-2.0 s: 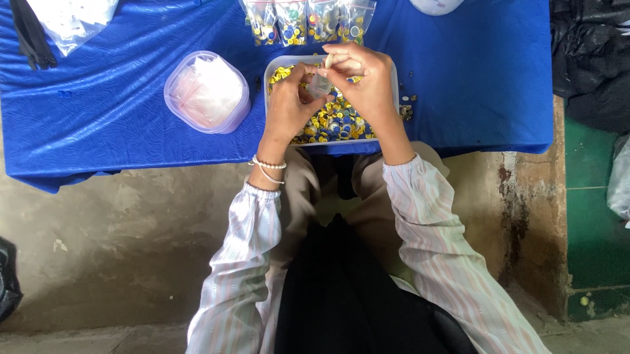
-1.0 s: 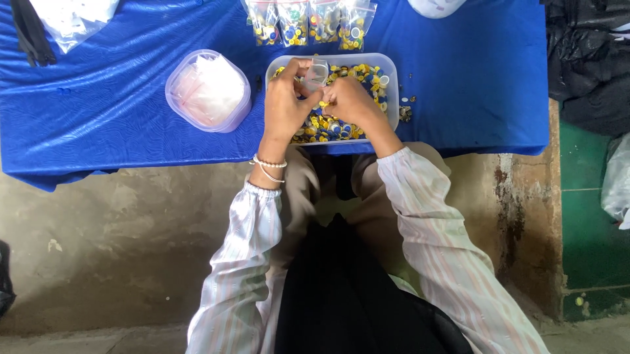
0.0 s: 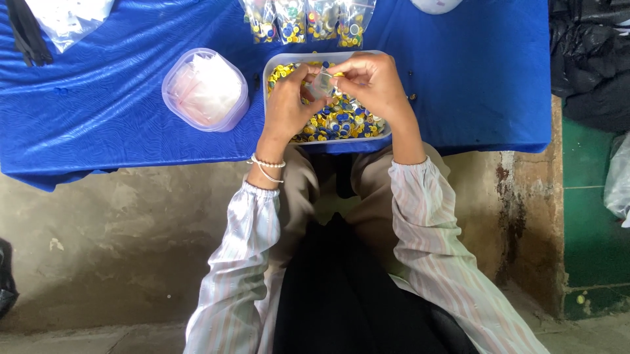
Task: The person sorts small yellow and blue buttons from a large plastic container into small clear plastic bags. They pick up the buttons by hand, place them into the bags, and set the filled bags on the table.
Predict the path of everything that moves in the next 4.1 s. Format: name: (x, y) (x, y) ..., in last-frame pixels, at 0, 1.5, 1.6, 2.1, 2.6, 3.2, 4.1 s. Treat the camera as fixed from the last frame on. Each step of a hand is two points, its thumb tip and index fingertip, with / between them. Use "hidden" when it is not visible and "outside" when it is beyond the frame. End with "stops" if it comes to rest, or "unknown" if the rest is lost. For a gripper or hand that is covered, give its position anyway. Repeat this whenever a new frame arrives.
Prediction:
small clear zip bag with buttons: (320, 87) (320, 87) (320, 87) (319, 86) (310, 73) (304, 65) (320, 84)
left hand: (332, 99)/(322, 75) (334, 102)/(322, 76) (335, 102)/(322, 76) (335, 101)/(323, 76) (323, 85)/(311, 62) (319, 75)/(301, 57) (336, 100)/(323, 73)
right hand: (329, 78)/(325, 71) (328, 75)/(328, 66) (326, 75)/(329, 68) (327, 71)/(326, 62) (319, 114)/(328, 118) (319, 111)/(319, 112) (331, 73)/(333, 66)

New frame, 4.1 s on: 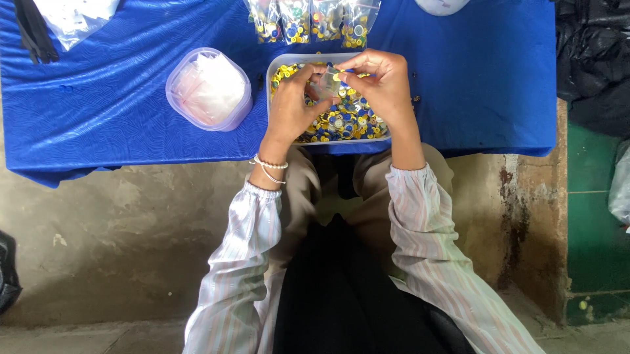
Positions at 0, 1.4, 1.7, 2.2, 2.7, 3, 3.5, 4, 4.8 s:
right hand: (336, 73)/(337, 67) (330, 72)/(334, 64) (336, 68)/(334, 64) (349, 70)/(333, 65) (336, 69)/(335, 62) (342, 68)/(331, 62) (334, 102)/(338, 105) (318, 120)/(326, 119) (338, 72)/(337, 66)

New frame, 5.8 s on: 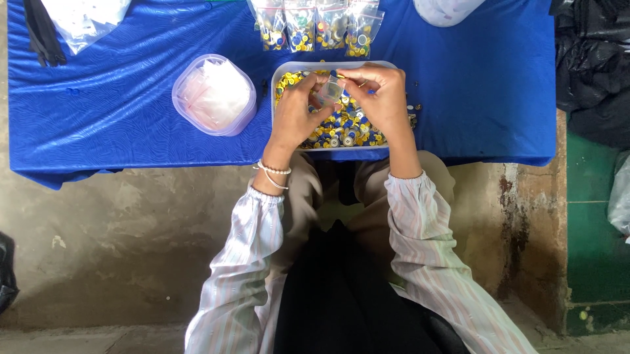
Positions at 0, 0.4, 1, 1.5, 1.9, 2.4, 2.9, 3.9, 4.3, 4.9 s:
left hand: (338, 105)/(330, 84) (339, 107)/(330, 85) (339, 109)/(331, 85) (339, 106)/(330, 84) (331, 98)/(319, 76) (326, 102)/(321, 73) (328, 102)/(321, 76) (340, 109)/(331, 84) stops
right hand: (338, 80)/(337, 70) (336, 79)/(335, 71) (334, 80)/(335, 71) (335, 80)/(335, 78) (342, 99)/(349, 107) (332, 125)/(336, 129) (346, 90)/(343, 83) (330, 90)/(337, 81) (338, 79)/(340, 73) (337, 85)/(339, 80)

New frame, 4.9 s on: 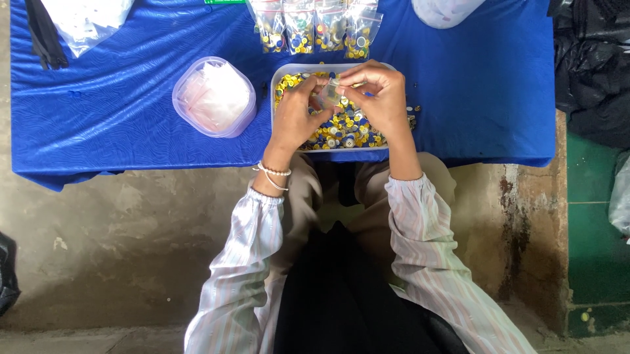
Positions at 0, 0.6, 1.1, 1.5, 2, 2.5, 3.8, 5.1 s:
small clear zip bag with buttons: (329, 94) (325, 95) (331, 85) (339, 76) (339, 76) (340, 82) (321, 87) (323, 96)
left hand: (338, 109)/(329, 86) (335, 109)/(329, 86) (339, 99)/(332, 87) (337, 95)/(332, 79) (325, 83)/(334, 86) (346, 104)/(334, 69) (340, 97)/(322, 73) (337, 108)/(324, 83)
right hand: (336, 86)/(338, 81) (329, 94)/(332, 89) (346, 88)/(343, 87) (355, 69)/(352, 74) (344, 78)/(344, 76) (340, 83)/(339, 75) (330, 120)/(340, 125) (330, 91)/(331, 83)

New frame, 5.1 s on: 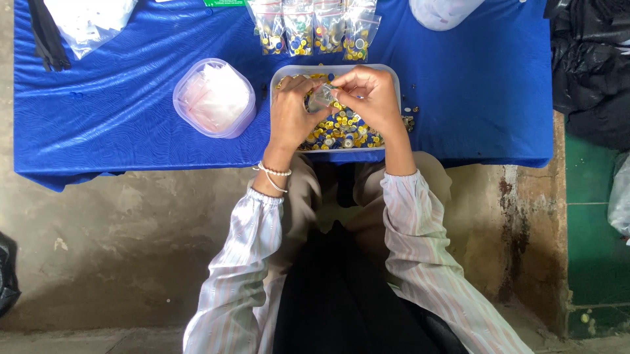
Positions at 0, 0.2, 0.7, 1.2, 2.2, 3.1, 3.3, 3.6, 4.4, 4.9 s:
small clear zip bag with buttons: (322, 96) (321, 97) (322, 97) (324, 98) (335, 83) (337, 88) (337, 88) (334, 95) (343, 81) (422, 30)
left hand: (336, 108)/(323, 84) (335, 108)/(324, 84) (335, 109)/(325, 86) (338, 111)/(325, 86) (336, 96)/(331, 103) (343, 111)/(331, 111) (344, 111)/(327, 117) (345, 117)/(343, 104) (344, 107)/(338, 109) (289, 106)/(296, 89)
right hand: (329, 91)/(330, 84) (327, 95)/(329, 77) (328, 89)/(330, 81) (331, 84)/(337, 79) (344, 74)/(341, 76) (343, 73)/(344, 78) (342, 73)/(343, 80) (339, 78)/(339, 81) (341, 76)/(345, 81) (434, 20)/(439, 11)

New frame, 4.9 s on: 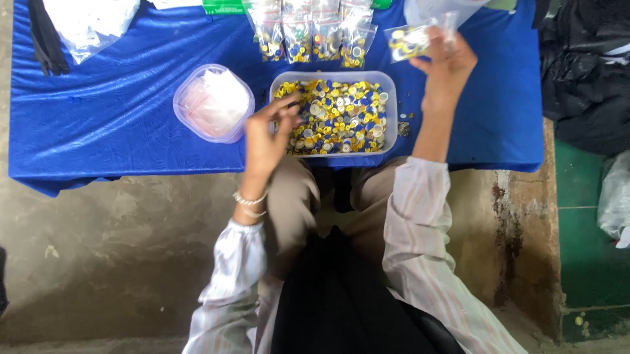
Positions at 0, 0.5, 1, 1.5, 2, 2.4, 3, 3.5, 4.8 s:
small clear zip bag with buttons: (418, 39) (383, 9) (378, 2) (383, 6) stops
empty clear zip bag: hidden hidden hidden hidden (269, 94) (342, 92) (334, 75) (319, 86) (334, 91)
left hand: (290, 111)/(296, 95) (216, 108)/(217, 98) (205, 100)/(199, 79) (215, 120)/(203, 107) (250, 87)/(254, 84) (322, 84)/(327, 64) (320, 94)/(320, 89) (332, 104)/(338, 97) (345, 106)/(332, 71)
right hand: (429, 30)/(434, 22) outside outside (386, 33)/(387, 28) (342, 85)/(338, 82) (355, 83)/(357, 70) (356, 81)/(362, 83) (336, 100)/(336, 96) (344, 99)/(343, 89)

